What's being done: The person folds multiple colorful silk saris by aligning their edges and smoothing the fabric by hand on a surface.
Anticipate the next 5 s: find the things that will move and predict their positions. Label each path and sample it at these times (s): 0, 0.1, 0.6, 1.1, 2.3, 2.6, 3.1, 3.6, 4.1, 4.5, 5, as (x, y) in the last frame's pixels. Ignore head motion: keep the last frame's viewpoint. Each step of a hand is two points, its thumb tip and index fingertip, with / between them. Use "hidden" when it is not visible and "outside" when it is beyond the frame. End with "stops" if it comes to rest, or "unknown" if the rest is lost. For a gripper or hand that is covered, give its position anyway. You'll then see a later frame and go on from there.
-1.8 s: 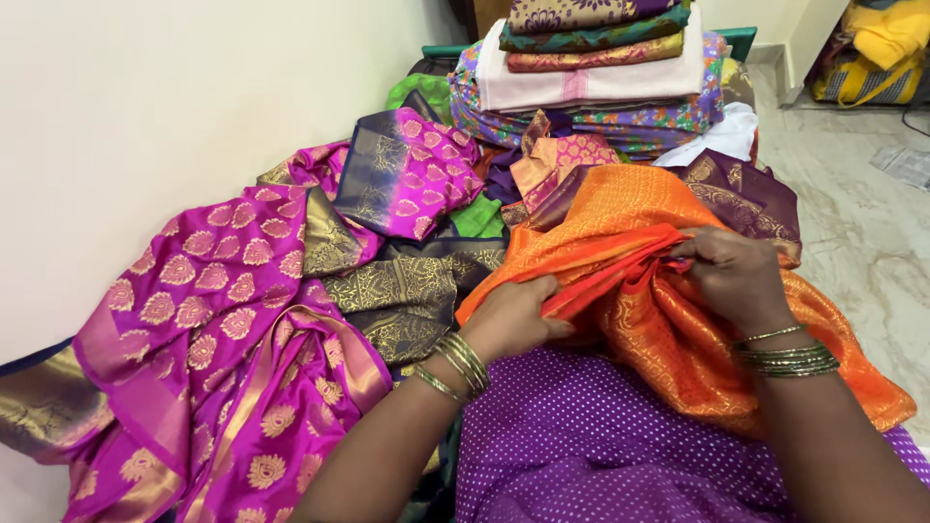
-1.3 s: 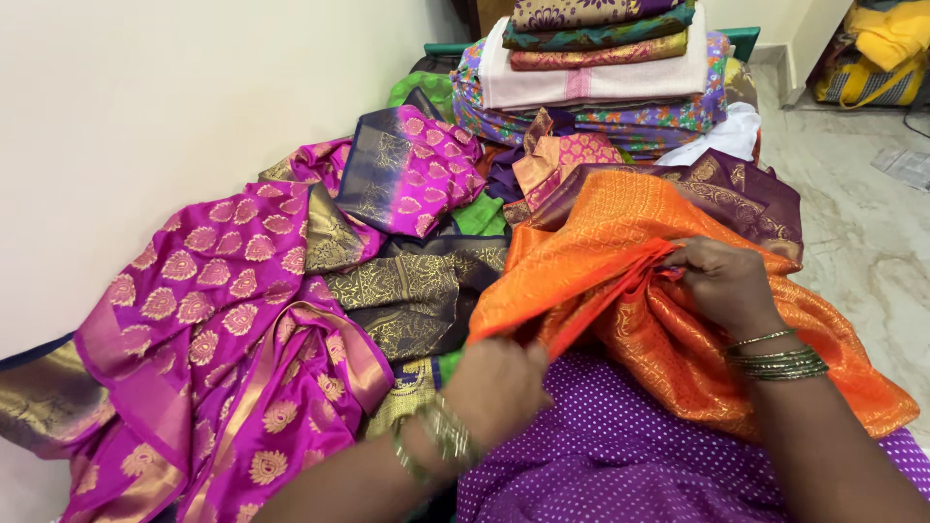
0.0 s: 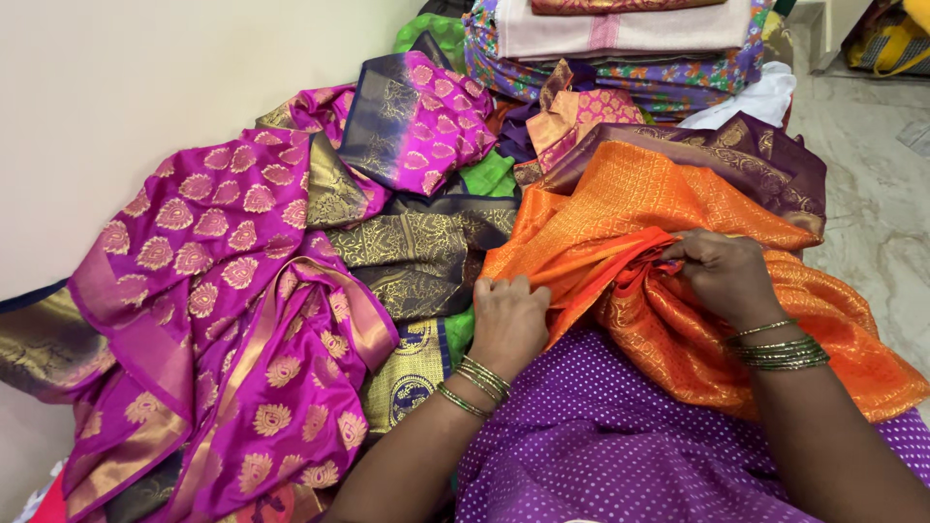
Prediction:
orange silk sari with gold pattern: (677, 273) (679, 273) (681, 274) (670, 267) (654, 268) (651, 269) (644, 268) (647, 269) (651, 271) (641, 268) (641, 268)
left hand: (538, 306)/(540, 308) (544, 302)/(544, 303) (553, 274)/(538, 277) (514, 312)/(508, 304) (485, 286)/(476, 289) (469, 293)/(467, 285) (451, 292)/(454, 289) (472, 323)/(459, 294) (461, 329)/(461, 303) (455, 324)/(466, 315) (463, 333)/(469, 327)
right hand: (683, 262)/(667, 254) (681, 262)/(665, 254) (669, 266)/(653, 260) (663, 256)/(657, 248) (648, 272)/(638, 266) (651, 271)/(640, 262) (659, 266)/(646, 260) stops

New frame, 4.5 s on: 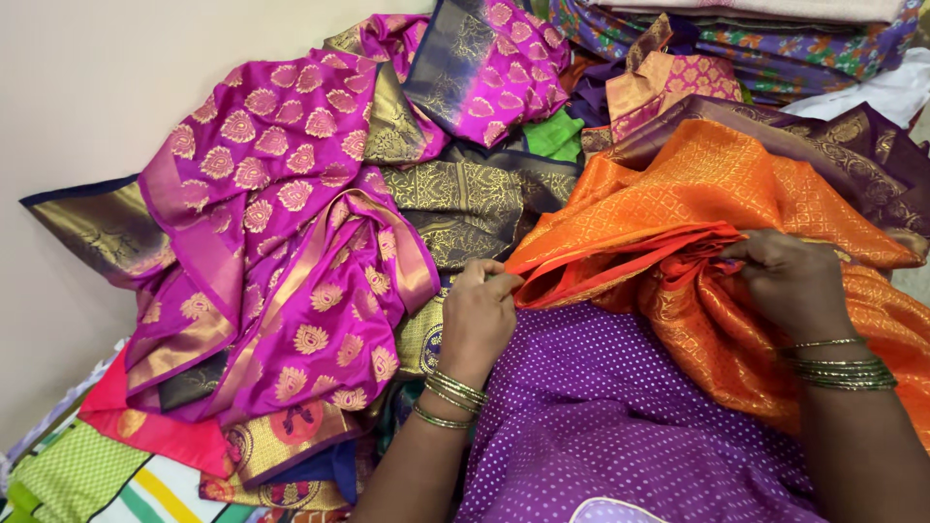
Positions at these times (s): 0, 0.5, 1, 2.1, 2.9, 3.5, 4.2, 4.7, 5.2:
orange silk sari with gold pattern: (722, 261) (722, 261) (733, 261) (782, 279) (772, 277) (772, 275) (757, 269) stops
left hand: (506, 288)/(519, 281) (512, 299)/(519, 294) (539, 296)/(525, 296) (536, 232)/(534, 222) (546, 235)/(561, 232) (553, 252)/(556, 227) (531, 262)/(538, 255) (532, 277)/(532, 254) (532, 259)/(535, 237)
right hand: (736, 266)/(729, 254) (740, 260)/(730, 250) (748, 260)/(737, 250) (813, 269)/(798, 255) (812, 266)/(805, 258) (810, 264)/(799, 256) (795, 259)/(777, 253) (793, 259)/(773, 252) (784, 256)/(771, 252)

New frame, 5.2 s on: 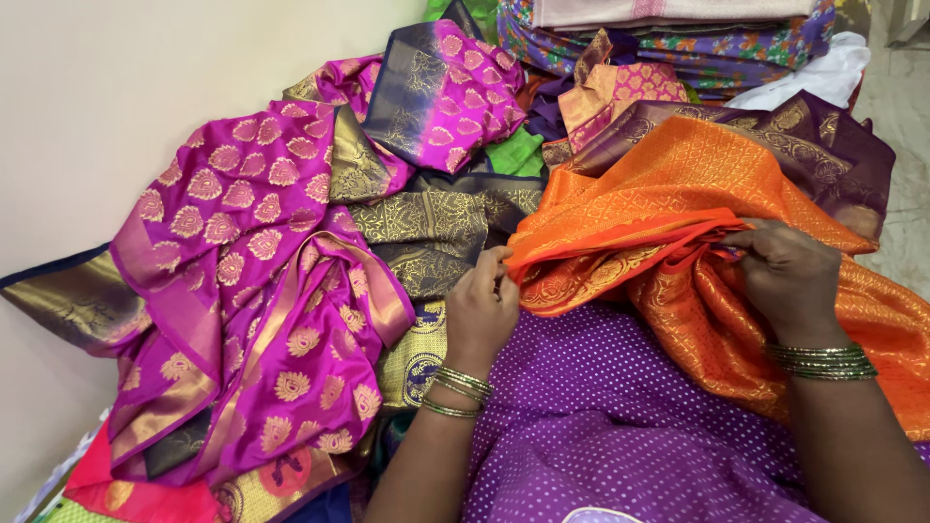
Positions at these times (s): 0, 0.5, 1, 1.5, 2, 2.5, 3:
orange silk sari with gold pattern: (715, 257) (716, 258) (716, 259) (716, 258) (727, 265) (742, 270) (743, 264)
left hand: (506, 274)/(506, 253) (508, 289)/(508, 281) (530, 295)/(531, 292) (526, 296)/(513, 289) (556, 249)/(540, 241) (542, 237)/(536, 223) (512, 236)/(498, 217)
right hand: (745, 243)/(732, 241) (749, 245)/(731, 243) (746, 243)/(729, 242) (744, 243)/(729, 239) (748, 242)/(739, 235) (764, 245)/(747, 234) (773, 238)/(756, 234)

